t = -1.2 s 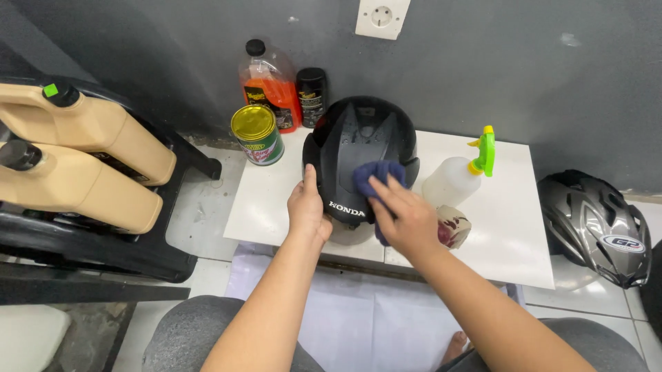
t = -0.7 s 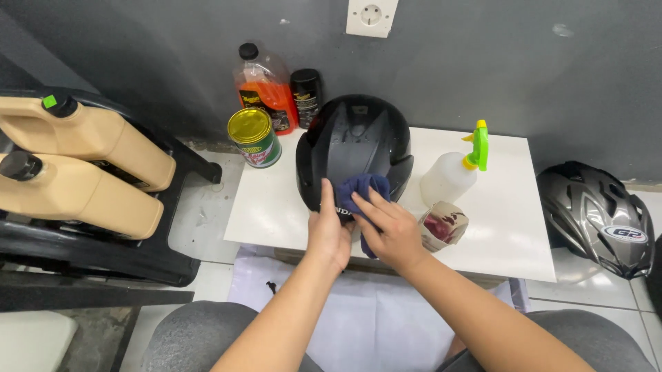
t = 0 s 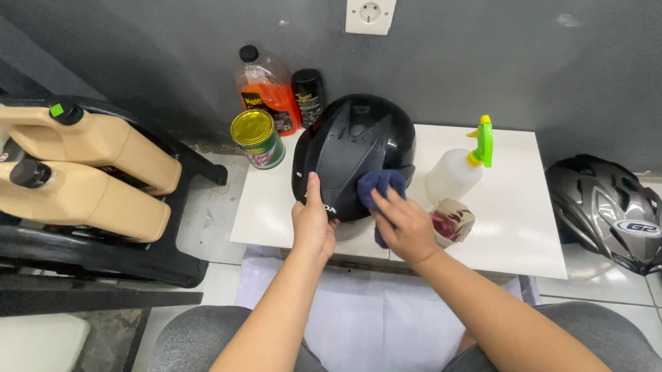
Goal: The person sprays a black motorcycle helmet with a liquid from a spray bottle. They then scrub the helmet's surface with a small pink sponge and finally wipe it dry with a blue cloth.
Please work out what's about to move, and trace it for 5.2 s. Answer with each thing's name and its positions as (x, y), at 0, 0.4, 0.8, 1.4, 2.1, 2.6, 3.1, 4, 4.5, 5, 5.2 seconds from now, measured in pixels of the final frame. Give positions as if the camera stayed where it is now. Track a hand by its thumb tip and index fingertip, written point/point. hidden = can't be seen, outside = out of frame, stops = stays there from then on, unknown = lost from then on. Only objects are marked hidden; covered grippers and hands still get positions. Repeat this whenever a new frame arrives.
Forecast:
dark blue cloth: (381, 190) (386, 193) (386, 194) (393, 181) (401, 182) (396, 192) (384, 206) (396, 194) (392, 202) (380, 213) (388, 205)
left hand: (313, 169)/(321, 193) (311, 168)/(320, 191) (314, 169)/(321, 193) (316, 169)/(319, 193) (321, 171)/(337, 183) (318, 169)/(334, 184) (319, 172)/(331, 189) (320, 174)/(332, 193) stops
right hand: (376, 210)/(372, 193) (380, 212)/(378, 194) (378, 205)/(380, 185) (385, 192)/(391, 173) (398, 186)/(404, 169) (394, 197)/(403, 182) (382, 209)/(393, 193) (395, 198)/(409, 181) (404, 191)/(409, 181) (390, 206)/(398, 198) (395, 203)/(406, 190)

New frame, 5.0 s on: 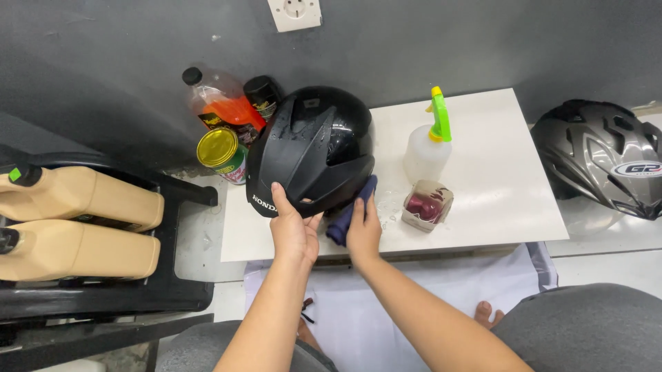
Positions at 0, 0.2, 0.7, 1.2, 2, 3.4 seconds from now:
black Honda motorcycle helmet: (311, 150) (309, 151) (301, 151) (296, 151) (294, 153) (301, 151)
dark blue cloth: (352, 207) (357, 197) (362, 171) (352, 163) (318, 175) (317, 188)
left hand: (274, 180)/(299, 194) (275, 181)/(300, 196) (274, 178)/(301, 190) (269, 176)/(301, 186) (271, 182)/(296, 176) (290, 193)/(338, 234)
right hand: (359, 198)/(369, 187) (362, 194)/(374, 178) (365, 164)/(371, 147) (349, 167)/(349, 146) (313, 186)/(304, 164) (317, 207)/(304, 184)

